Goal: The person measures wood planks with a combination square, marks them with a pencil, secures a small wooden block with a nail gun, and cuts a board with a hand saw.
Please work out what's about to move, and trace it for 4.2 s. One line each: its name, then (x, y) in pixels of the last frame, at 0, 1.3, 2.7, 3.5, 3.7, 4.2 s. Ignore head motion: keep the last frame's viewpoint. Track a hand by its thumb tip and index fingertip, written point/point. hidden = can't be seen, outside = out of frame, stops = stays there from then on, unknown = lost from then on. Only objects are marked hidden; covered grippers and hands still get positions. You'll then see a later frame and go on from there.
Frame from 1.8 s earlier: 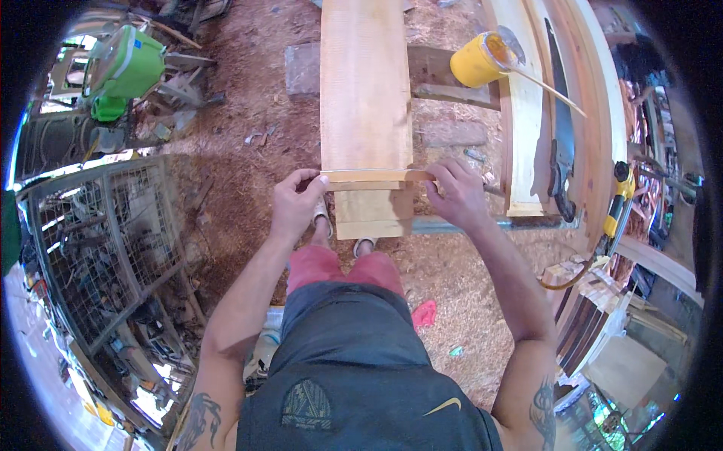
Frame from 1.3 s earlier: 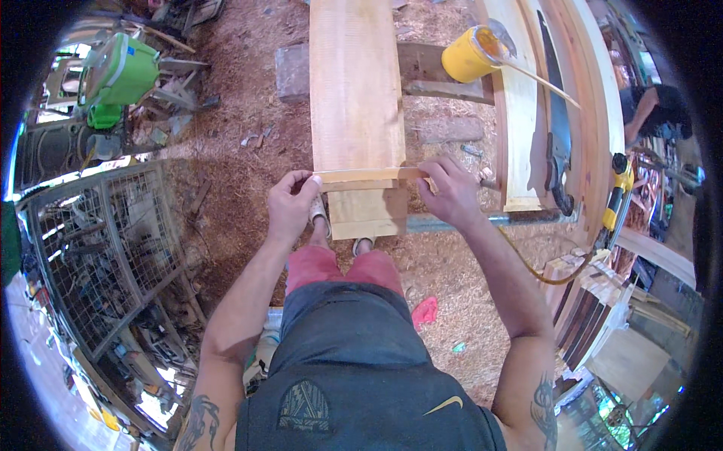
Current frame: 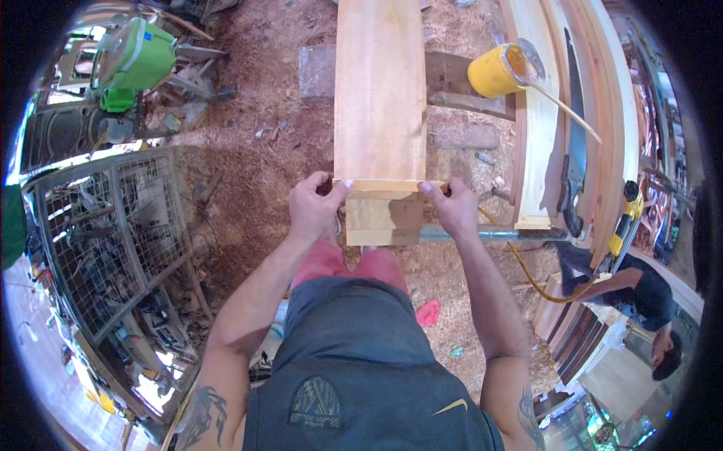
yellow pneumatic nail gun: (630, 207) (622, 187) (344, 243) (348, 239) stops
left hand: (347, 178)/(339, 179) (270, 219)/(265, 209) (408, 109)/(411, 73) (410, 109)/(412, 74) unknown
right hand: (421, 180)/(440, 192) (613, 189)/(623, 193) (363, 259)/(375, 221) (366, 256)/(381, 220) stops

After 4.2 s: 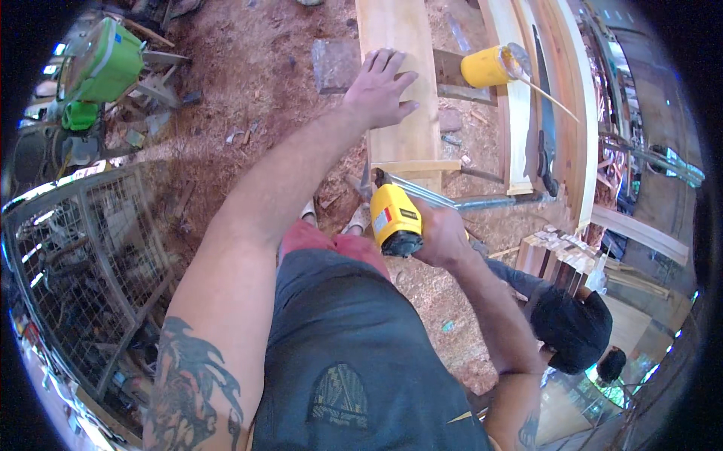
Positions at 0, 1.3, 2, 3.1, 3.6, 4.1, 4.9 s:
yellow pneumatic nail gun: (396, 216) (549, 268) (536, 286) (505, 264) (447, 219) (446, 207) (447, 207)
left hand: (416, 99)/(416, 68) (448, 228)/(467, 178) (466, 275)/(487, 232) (444, 215)/(466, 187) (404, 91)/(398, 61) unknown
right hand: (400, 233)/(405, 197) (527, 279)/(535, 236) (527, 301)/(535, 266) (487, 279)/(489, 253) (441, 239)/(453, 205) (447, 225)/(454, 188) (448, 222)/(453, 187)

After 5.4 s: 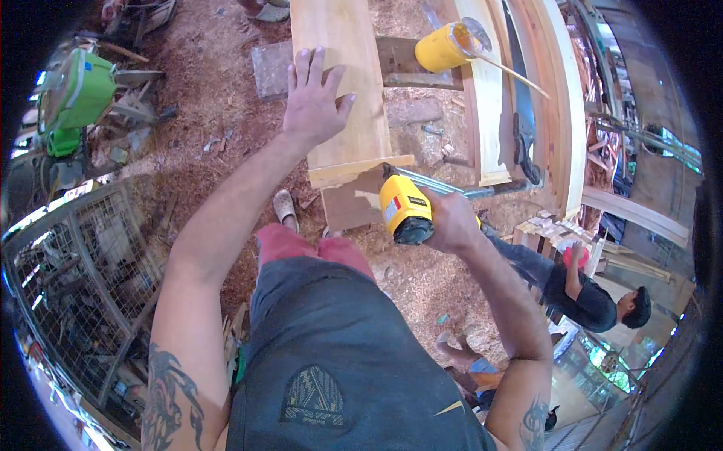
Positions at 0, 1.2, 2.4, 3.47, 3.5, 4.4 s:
yellow pneumatic nail gun: (407, 206) (379, 213) (383, 205) (364, 214) (364, 214) (388, 218)
right hand: (410, 225)/(412, 186) (380, 230)/(387, 190) (391, 228)/(389, 186) (366, 231)/(370, 192) (367, 231)/(371, 193) (382, 236)/(389, 194)

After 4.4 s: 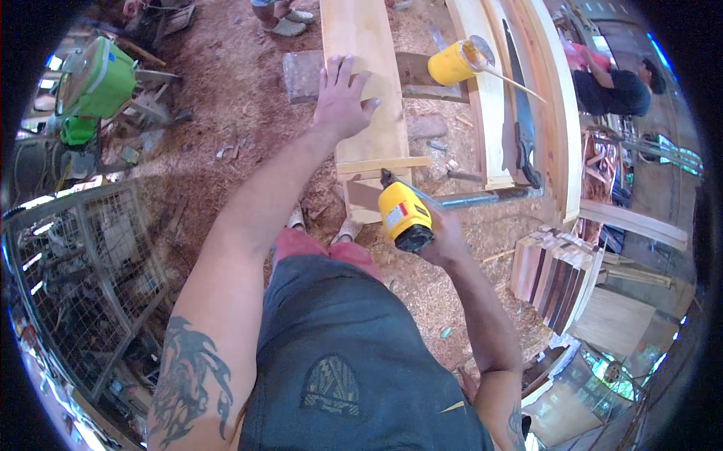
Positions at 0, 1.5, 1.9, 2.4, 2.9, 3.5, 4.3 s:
yellow pneumatic nail gun: (406, 214) (463, 222) (570, 199) (560, 129) (561, 144) (565, 143) (574, 155)
hand saw with black handle: (523, 118) (523, 118) (523, 118) (523, 118) (523, 118) (523, 118) (506, 101)
left hand: (375, 96)/(367, 68) (368, 95)/(362, 69) (348, 89)/(342, 63) (331, 96)/(323, 68) (340, 93)/(317, 69) (335, 87)/(306, 89) (330, 80)/(295, 76)
right hand: (399, 231)/(406, 192) (451, 235)/(467, 218) (564, 191)/(576, 194) (559, 134)/(569, 138) (553, 137)/(568, 140) (554, 154)/(566, 150) (501, 151)/(515, 137)

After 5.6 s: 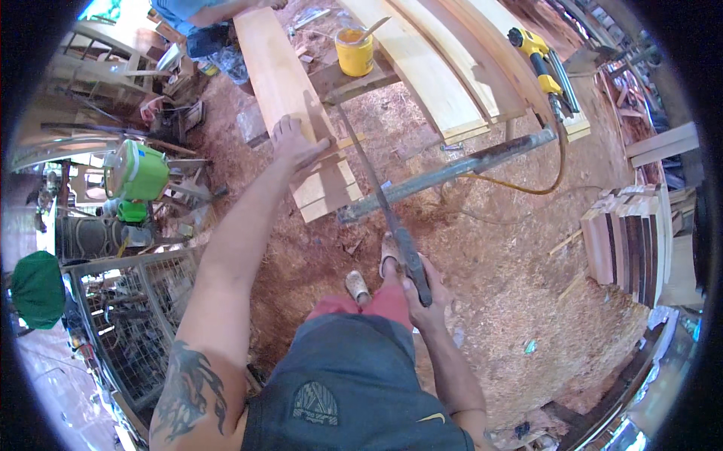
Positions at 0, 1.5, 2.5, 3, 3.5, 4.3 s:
hand saw with black handle: (386, 211) (382, 221) (368, 191) (359, 171) (357, 147) (370, 184)
right hand: (404, 276)/(421, 250) (396, 276)/(410, 249) (386, 255)/(401, 229) (377, 230)/(393, 203) (371, 209)/(387, 187) (387, 248)/(403, 224)

